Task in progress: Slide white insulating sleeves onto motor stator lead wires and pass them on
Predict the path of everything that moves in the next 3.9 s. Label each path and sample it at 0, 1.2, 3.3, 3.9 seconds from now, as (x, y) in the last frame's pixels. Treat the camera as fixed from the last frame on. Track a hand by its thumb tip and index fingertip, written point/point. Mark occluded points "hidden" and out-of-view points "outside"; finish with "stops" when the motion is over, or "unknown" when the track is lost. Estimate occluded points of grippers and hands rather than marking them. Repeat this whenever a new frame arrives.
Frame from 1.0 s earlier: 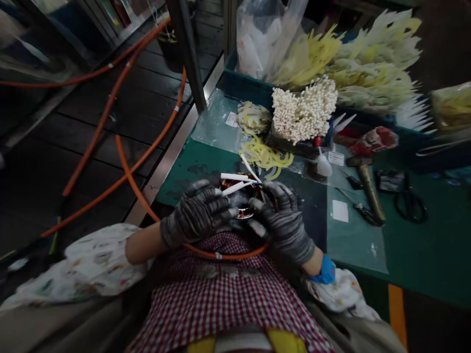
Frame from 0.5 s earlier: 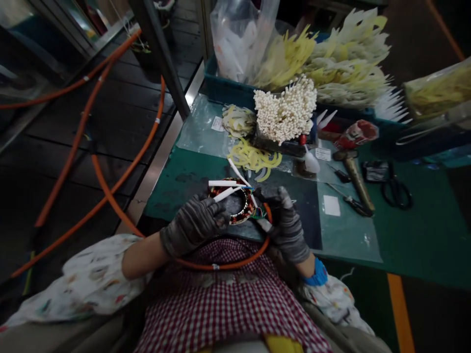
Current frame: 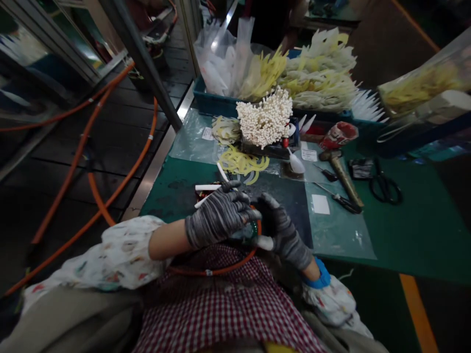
curved green circuit board with white wires: (254, 227) (256, 194) (259, 191) (263, 194)
left hand: (252, 220)/(256, 216) (228, 192)/(237, 183) (223, 200)/(239, 192) (233, 213)/(249, 208)

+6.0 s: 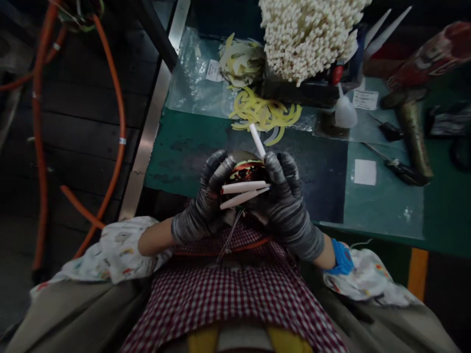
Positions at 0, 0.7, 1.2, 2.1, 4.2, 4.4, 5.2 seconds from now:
motor stator with white sleeves and orange cable: (245, 181) (247, 179) (261, 177) (257, 172) (238, 167) (244, 172) (259, 175)
curved green circuit board with white wires: (241, 207) hidden hidden hidden (223, 168) (232, 183) hidden
left hand: (239, 210)/(232, 161) (248, 209)/(240, 164) (260, 201)/(277, 162) (257, 198)/(279, 155) unknown
right hand: (245, 193)/(252, 161) (247, 205)/(255, 178) (264, 207)/(277, 165) (260, 198)/(269, 148) (249, 162)/(249, 125) (258, 179)/(254, 151) (270, 200)/(274, 177)

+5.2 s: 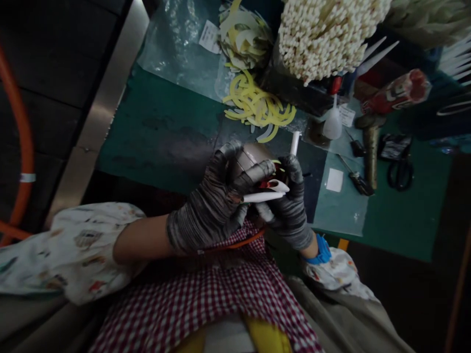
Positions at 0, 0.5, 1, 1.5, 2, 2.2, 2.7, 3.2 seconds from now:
black-handled screwdriver: (355, 178) (355, 178) (355, 178) (355, 178) (355, 178) (359, 180) (291, 212) (292, 209)
left hand: (246, 201)/(271, 169) (245, 201)/(275, 169) (246, 195)/(265, 165) (247, 194)/(268, 168) (240, 195)/(262, 163) (243, 195)/(260, 164) stops

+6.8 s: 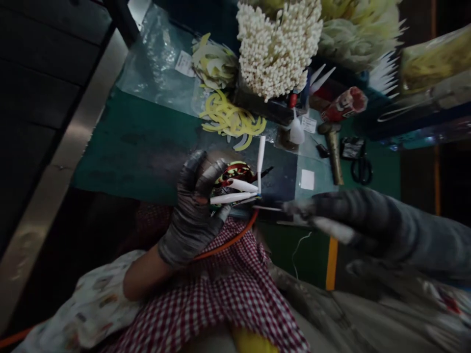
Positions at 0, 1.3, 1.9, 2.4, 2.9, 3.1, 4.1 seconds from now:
motor stator with white sleeves and orange cable: (229, 182) (207, 165) (209, 166) (209, 166) (213, 167) (212, 168) (205, 170)
curved green circuit board with white wires: hidden (190, 174) (213, 181) (216, 181) (221, 182) (220, 183) hidden
black-handled screwdriver: (287, 210) (327, 171) stops
white cable tie: hidden hidden hidden hidden (231, 191) (226, 203) (221, 192)
left hand: (220, 198)/(224, 162) (207, 170)/(204, 147) (187, 191)/(207, 187) (214, 186)/(213, 184) (212, 191)/(214, 187) (212, 192)/(213, 188) (220, 190)/(219, 186)
right hand: (310, 210)/(283, 206) (213, 177)/(208, 145) (264, 103)/(270, 97) (293, 103)/(296, 97) (284, 186)/(285, 190) (252, 226)/(235, 229) (221, 179)/(217, 179)

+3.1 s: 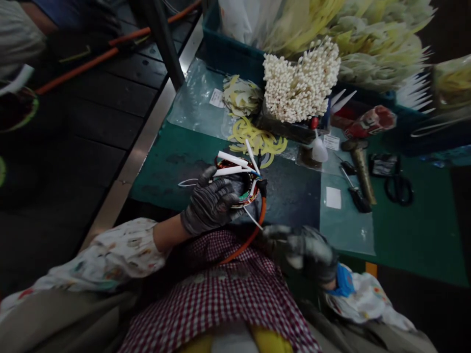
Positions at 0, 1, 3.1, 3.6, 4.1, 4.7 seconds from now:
motor stator with white sleeves and orange cable: (236, 183) (234, 186) (216, 173) stops
curved green circuit board with white wires: (244, 197) hidden (228, 179) (232, 178) (233, 178) hidden
white cable tie: (252, 218) (249, 207) (233, 162) (236, 161) (239, 161) hidden
white cable tie: hidden hidden hidden (235, 191) (224, 200) (223, 197)
left hand: (236, 206)/(237, 201) (245, 205)/(243, 200) (215, 190)/(213, 186) (215, 189)/(218, 183) (215, 192)/(219, 184) (218, 193)/(220, 184)
right hand: (278, 242)/(261, 243) (248, 195)/(244, 195) unknown

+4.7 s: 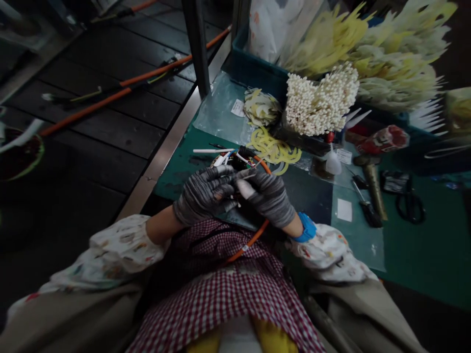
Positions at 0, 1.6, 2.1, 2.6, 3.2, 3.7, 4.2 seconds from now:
motor stator with white sleeves and orange cable: (235, 176) (229, 177) (234, 172) (234, 191) (239, 191) (258, 191) (265, 183)
curved green circuit board with white wires: hidden (237, 190) (241, 182) (244, 203) (248, 204) (253, 202) (257, 200)
small white glue bottle: (333, 162) (336, 163) (321, 185) (256, 222) (263, 219) (287, 211) (291, 201)
white cable tie: hidden (246, 170) (253, 165) (268, 216) (270, 215) hidden hidden
white cable tie: (237, 201) (231, 199) (228, 193) (238, 234) (240, 235) (250, 232) (263, 225)
right hand: (238, 182)/(233, 182) (330, 164)/(339, 158) (312, 187)/(312, 184) (251, 226)/(245, 210) (256, 219)/(252, 209) (275, 210)/(276, 211) (277, 199)/(283, 194)

